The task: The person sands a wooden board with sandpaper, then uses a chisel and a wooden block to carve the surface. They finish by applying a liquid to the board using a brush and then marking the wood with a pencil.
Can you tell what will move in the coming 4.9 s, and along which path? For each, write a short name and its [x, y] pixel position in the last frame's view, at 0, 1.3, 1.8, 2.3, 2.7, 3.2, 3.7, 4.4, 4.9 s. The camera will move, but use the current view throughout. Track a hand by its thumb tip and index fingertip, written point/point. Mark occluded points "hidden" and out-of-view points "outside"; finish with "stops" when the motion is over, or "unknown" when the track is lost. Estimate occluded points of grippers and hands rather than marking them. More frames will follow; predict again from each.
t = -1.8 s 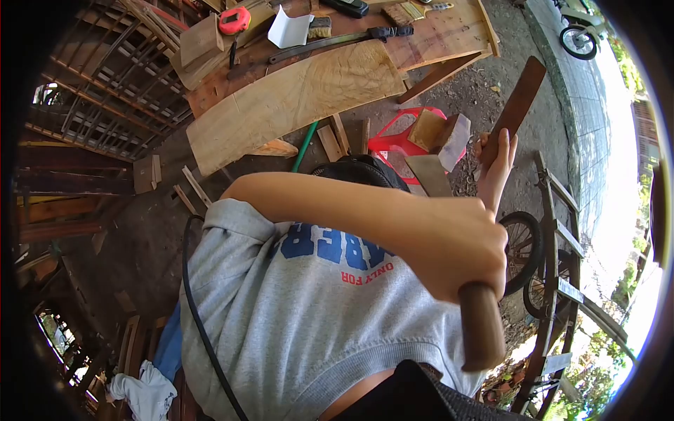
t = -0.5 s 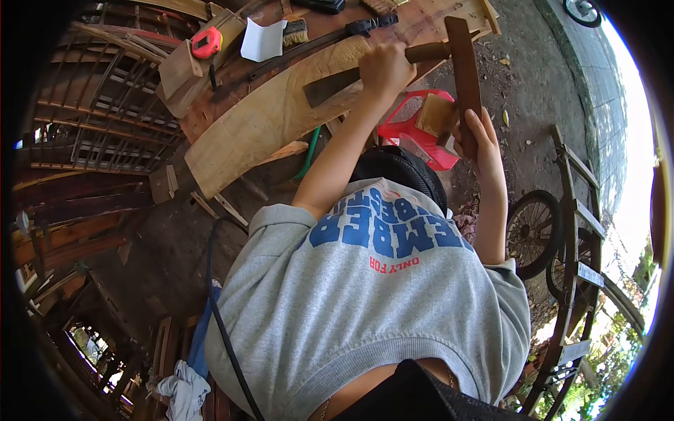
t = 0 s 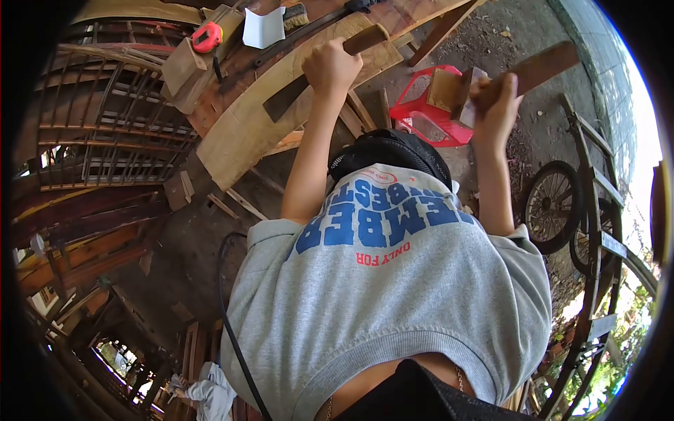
wide chisel with wooden handle: [326, 67] [246, 122] [232, 98] [427, 38] [415, 22] [403, 22] [390, 17] [370, 20] [356, 22]
long reddish-brown wooden block: [524, 77] [400, 75] [466, 60] [592, 77] [523, 40] [555, 40] [479, 30] [466, 22] [510, 30]
left hand: [354, 50]/[346, 47] [263, 94]/[260, 91] [252, 72]/[250, 70] [461, 40]/[461, 34] [447, 13]/[441, 14] [436, 14]/[426, 14] [425, 6]/[414, 7] [403, 5]/[393, 7] [389, 5]/[379, 4]
right hand: [492, 78]/[483, 78] [390, 108]/[389, 105] [456, 77]/[444, 75] [592, 87]/[578, 76] [528, 60]/[521, 60] [542, 46]/[535, 48] [492, 49]/[491, 51] [480, 46]/[477, 49] [479, 40]/[475, 42]

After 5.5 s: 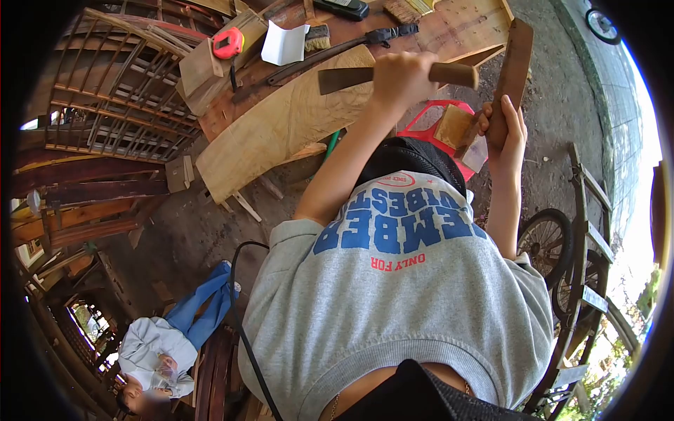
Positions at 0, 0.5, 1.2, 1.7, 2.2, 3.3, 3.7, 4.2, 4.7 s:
wide chisel with wooden handle: [398, 74] [415, 65] [402, 58] [397, 56] [394, 56] [387, 59] [374, 63] [361, 73] [294, 103]
long reddish-brown wooden block: [511, 84] [564, 109] [510, 83] [561, 94] [509, 75] [477, 76] [477, 84] [488, 111] [435, 116]
left hand: [435, 68]/[432, 63] [449, 61]/[443, 54] [437, 48]/[427, 48] [428, 43]/[420, 47] [427, 44]/[419, 46] [419, 45]/[411, 44] [411, 51]/[402, 47] [393, 61]/[385, 57] [322, 83]/[318, 80]
right hand: [508, 100]/[501, 100] [548, 117]/[541, 115] [521, 106]/[513, 105] [531, 101]/[526, 97] [508, 106]/[504, 104] [490, 108]/[486, 106] [481, 114]/[477, 115] [474, 128]/[469, 124] [420, 148]/[422, 148]

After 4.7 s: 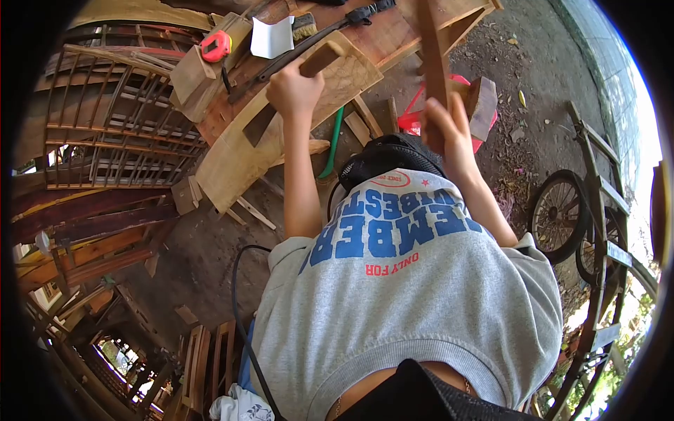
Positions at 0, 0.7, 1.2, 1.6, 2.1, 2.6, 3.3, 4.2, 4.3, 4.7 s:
wide chisel with wooden handle: [291, 89] [243, 137] [187, 190] [197, 186] [228, 124] [437, 57] [370, 56] [296, 95] [289, 98] [264, 118]
long reddish-brown wooden block: [435, 74] [394, 99] [434, 83] [454, 77] [481, 79] [596, 119] [504, 75] [439, 101] [387, 104] [403, 74]
left hand: [316, 65]/[311, 63] [258, 113]/[254, 114] [191, 166]/[185, 180] [201, 164]/[202, 184] [247, 90]/[238, 99] [470, 51]/[463, 52] [400, 42]/[393, 40] [317, 74]/[308, 81] [311, 77]/[301, 85] [283, 90]/[274, 100]
right hand: [427, 106]/[429, 108] [360, 131]/[366, 124] [426, 105]/[426, 105] [447, 96]/[445, 99] [471, 97]/[466, 96] [585, 123]/[581, 126] [503, 103]/[498, 104] [431, 120]/[434, 114] [388, 148]/[398, 133] [390, 120]/[393, 115]

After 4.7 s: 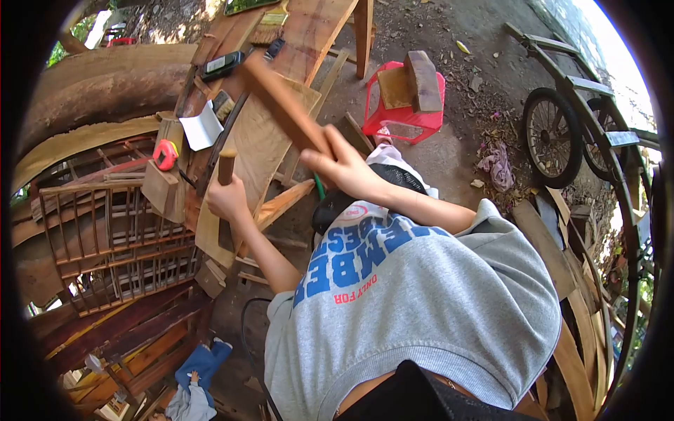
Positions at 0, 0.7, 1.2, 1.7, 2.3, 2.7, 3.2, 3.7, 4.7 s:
wide chisel with wooden handle: [225, 198] [196, 213] outside outside outside outside outside outside hidden
long reddish-brown wooden block: [291, 116] [272, 135] [465, 43] [482, 21] outside outside outside outside hidden
yellow-handled paintbrush: [275, 17] [275, 17] [275, 17] [275, 17] [275, 17] [285, 7] [238, 43] [349, 68] [405, 27]
left hand: [227, 170]/[225, 181] [195, 189]/[194, 199] outside outside outside outside outside [276, 102]/[237, 81] [260, 194]/[219, 203]
right hand: [303, 160]/[311, 150] [294, 169]/[303, 156] [461, 62]/[455, 67] [479, 37]/[472, 44] [430, 10]/[434, 10] outside outside [342, 48]/[337, 37] [373, 24]/[377, 13]

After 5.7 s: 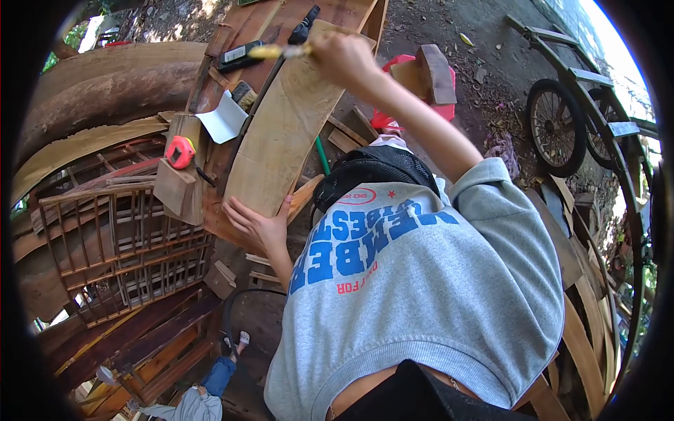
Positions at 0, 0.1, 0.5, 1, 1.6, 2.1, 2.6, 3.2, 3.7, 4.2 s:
yellow-handled paintbrush: [299, 51] [267, 104] [334, 18] [267, 106] [243, 154] [236, 121] [280, 27] [282, 21] [325, 3] [341, 13]
left hand: [290, 196]/[231, 198] [290, 196]/[231, 199] [290, 196]/[231, 199] [292, 196]/[234, 199] [296, 194]/[236, 196] [296, 194]/[236, 196] [298, 192]/[237, 195] [300, 191]/[239, 194] stops
right hand: [311, 55]/[320, 56] [283, 104]/[293, 104] [324, 35]/[332, 37] [274, 125]/[287, 120] [267, 150]/[272, 148] [257, 118]/[265, 115] [284, 40]/[297, 39] [297, 33]/[299, 32] [319, 14]/[327, 15] [327, 4]/[337, 6]

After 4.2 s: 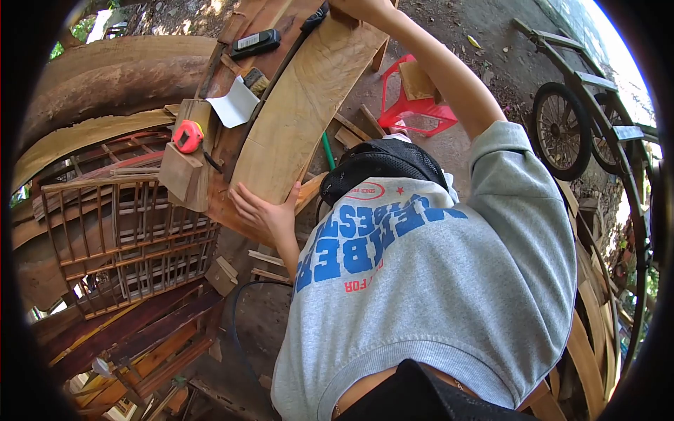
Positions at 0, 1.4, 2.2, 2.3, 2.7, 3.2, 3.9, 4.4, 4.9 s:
yellow-handled paintbrush: [340, 11] [276, 106] [325, 74] [367, 34] [311, 124] [309, 109] [293, 127] [291, 88] [317, 43]
right hand: [325, 1]/[335, 3] [285, 110]/[295, 106] [315, 99]/[332, 97] [346, 49]/[365, 52] [304, 135]/[317, 129] [303, 112]/[312, 104] [289, 133]/[311, 127] [286, 101]/[312, 104] [316, 54]/[331, 51]

